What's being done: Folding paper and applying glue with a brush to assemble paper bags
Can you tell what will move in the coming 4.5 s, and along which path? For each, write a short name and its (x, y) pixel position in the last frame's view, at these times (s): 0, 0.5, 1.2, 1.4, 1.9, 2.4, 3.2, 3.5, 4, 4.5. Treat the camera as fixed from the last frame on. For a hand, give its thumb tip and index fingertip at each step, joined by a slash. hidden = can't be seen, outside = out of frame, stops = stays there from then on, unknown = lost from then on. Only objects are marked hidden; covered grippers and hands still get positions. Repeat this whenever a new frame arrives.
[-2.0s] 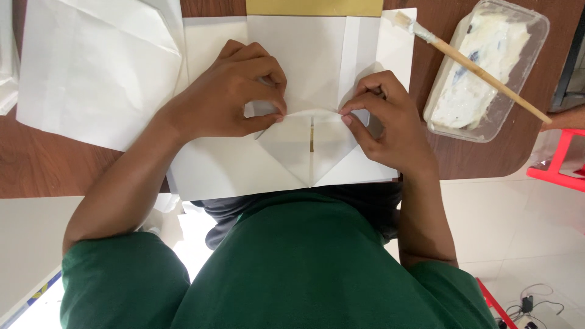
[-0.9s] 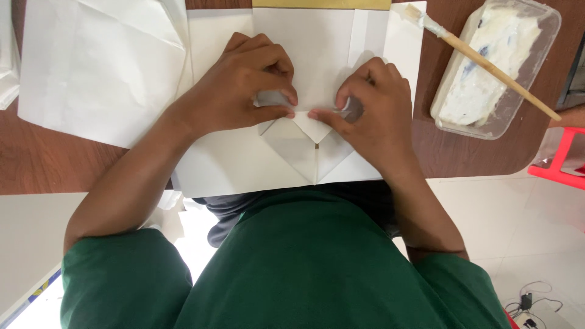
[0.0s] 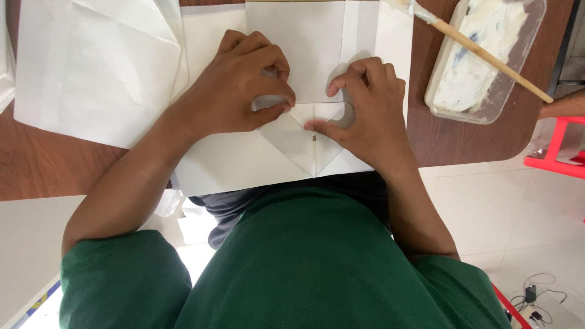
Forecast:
white paper bag with folded base: (313, 82) (312, 82) (313, 88) (316, 93) (318, 110) (323, 113) (325, 107) (325, 111) (324, 114) (325, 109)
left hand: (292, 101)/(290, 103) (285, 102)/(290, 107) (281, 99)/(288, 107) (284, 96)/(289, 105) (282, 160)/(289, 153) (290, 164)/(313, 155) (315, 171)/(324, 143) (315, 172)/(329, 142) (325, 177)/(327, 148) (316, 166)/(315, 168)
right hand: (303, 129)/(333, 95) (328, 101)/(334, 96) (316, 173)/(313, 140) (342, 172)/(339, 155) (333, 170)/(329, 168) (344, 173)/(340, 171) (339, 169)/(338, 172) (336, 169)/(339, 180) (342, 168)/(340, 175) (342, 165)/(344, 161)

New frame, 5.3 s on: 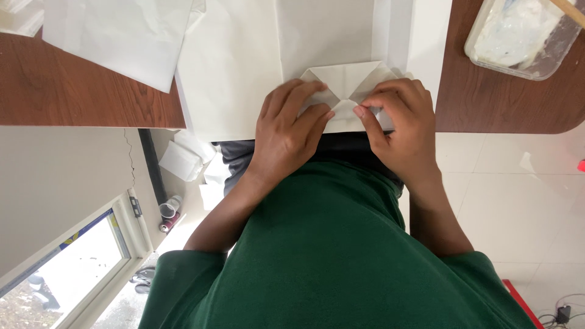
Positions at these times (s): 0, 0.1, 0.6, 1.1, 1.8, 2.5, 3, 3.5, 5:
white paper bag with folded base: (344, 59) (344, 58) (339, 56) (342, 69) (342, 68) (345, 66) (346, 67) (344, 39) (305, 1)
wooden glue brush: (569, 11) (569, 11) (569, 11) (569, 11) (569, 11) (569, 11) (569, 11) (569, 11) outside
left hand: (331, 106)/(324, 109) (330, 104)/(324, 107) (333, 112)/(339, 100) (332, 111)/(340, 91) (325, 102)/(342, 84) (319, 98)/(335, 80) (342, 144)/(334, 79) (328, 146)/(321, 90) (296, 100)/(277, 53)
right hand: (357, 101)/(365, 106) (358, 98)/(365, 104) (349, 94)/(362, 102) (360, 107)/(379, 105) (363, 101)/(375, 92) (377, 82)/(374, 85) (341, 146)/(357, 91) (384, 92)/(397, 78) outside

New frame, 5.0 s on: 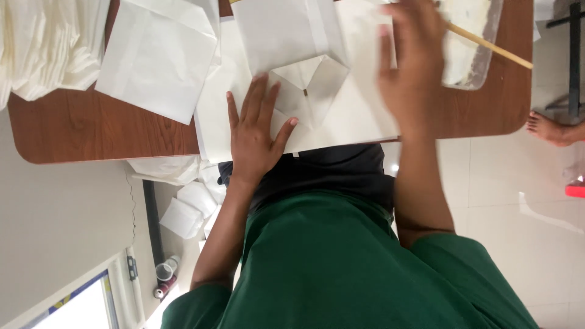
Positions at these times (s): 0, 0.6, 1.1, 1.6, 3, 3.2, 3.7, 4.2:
white paper bag with folded base: (294, 57) (283, 47) (282, 49) (282, 49) (282, 49) (282, 49) (282, 49) (288, 76)
wooden glue brush: (464, 34) (493, 17) (551, 72) (521, 141) (556, 118) (551, 116) (523, 98) (513, 99)
clear plastic tub of glue: (466, 41) (466, 41) (466, 41) (480, 16) (468, 31) (464, 34) (453, 37) (437, 50)
left hand: (295, 117)/(277, 84) (344, 82)/(333, 64) (434, 104)/outside (434, 130)/(445, 12) (456, 119)/(445, 19) (456, 121)/(446, 21) (458, 113)/(442, 27) (287, 107)/(296, 89)
right hand: (388, 25)/(383, 11) (509, 10)/(493, 4) outside (514, 111)/(509, 104) (557, 77)/(516, 87) (574, 79)/(528, 90) (549, 89)/(576, 82) (537, 98)/(540, 112)

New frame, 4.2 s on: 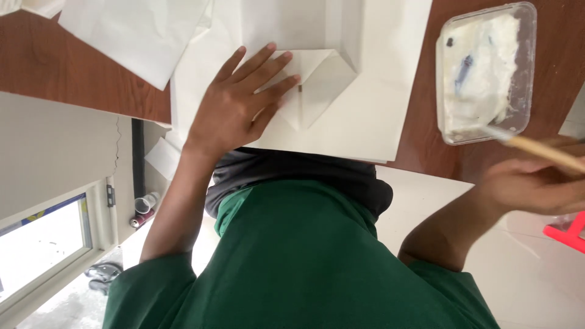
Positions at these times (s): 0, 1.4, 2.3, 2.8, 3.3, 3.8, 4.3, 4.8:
white paper bag with folded base: (300, 53) (311, 59) stops
wooden glue brush: (539, 149) (402, 133) (395, 153) (404, 174) (413, 109) (400, 202) (405, 179) (408, 169)
left hand: (284, 98)/(299, 79) (275, 85)/(293, 72) stops
right hand: (565, 166)/(560, 183) (345, 130)/(337, 128) (334, 126)/(331, 124) (351, 140)/(350, 139) (389, 98)/(380, 107) (350, 168)/(348, 153) (371, 163)/(360, 149) (360, 149)/(350, 143)

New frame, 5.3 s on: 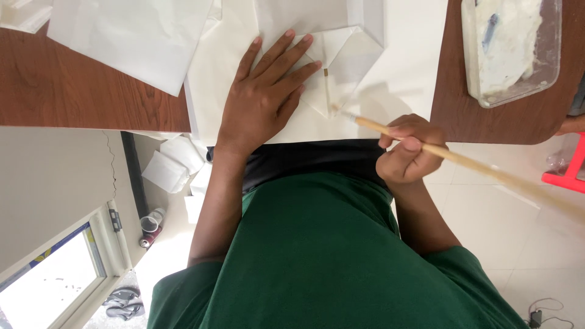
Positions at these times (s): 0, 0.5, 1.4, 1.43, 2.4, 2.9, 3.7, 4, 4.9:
white paper bag with folded base: (324, 48) (324, 47) (323, 46) (322, 46) (319, 2) stops
wooden glue brush: (455, 158) (460, 150) (454, 144) (454, 148) (417, 144) (334, 157) (418, 106) (482, 63) (498, 36)
left hand: (300, 80)/(319, 62) (298, 79)/(317, 62) (288, 77)/(318, 61) (286, 76)/(317, 61) (333, 149)/(339, 144) (288, 172)/(291, 173) (383, 96)/(401, 99) (478, 22)/(485, 27) outside
right hand: (409, 138)/(395, 129) (421, 130)/(405, 124) (416, 128)/(400, 122) (416, 128)/(403, 121) (368, 143)/(356, 140) (376, 159)/(371, 157) (500, 117)/(496, 114) (572, 87)/(562, 85) (555, 73)/(567, 82)

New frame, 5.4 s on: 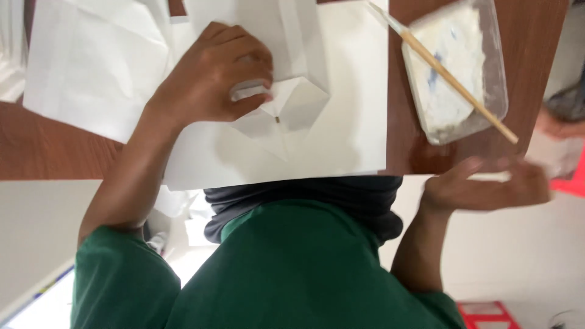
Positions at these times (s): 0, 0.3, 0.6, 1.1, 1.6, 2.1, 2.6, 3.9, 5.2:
white paper bag with folded base: (279, 73) (277, 80) (278, 82) (279, 87) (278, 84) (279, 74) (283, 70) (281, 75) (269, 68)
left hand: (271, 89)/(265, 83) (263, 84)/(267, 83) (261, 83)/(270, 91) (264, 99)/(268, 89) (264, 94)/(266, 97) (267, 111)/(264, 95) (273, 128)/(265, 94) (270, 101)/(261, 87) (259, 153)/(263, 116)
right hand: (477, 154)/(515, 168) (298, 155)/(304, 156) (286, 148)/(287, 156) (282, 153)/(285, 154) (276, 128)/(289, 113) (289, 111)/(293, 114) (291, 109)/(298, 110) (290, 116)/(299, 98) (285, 128)/(290, 127)

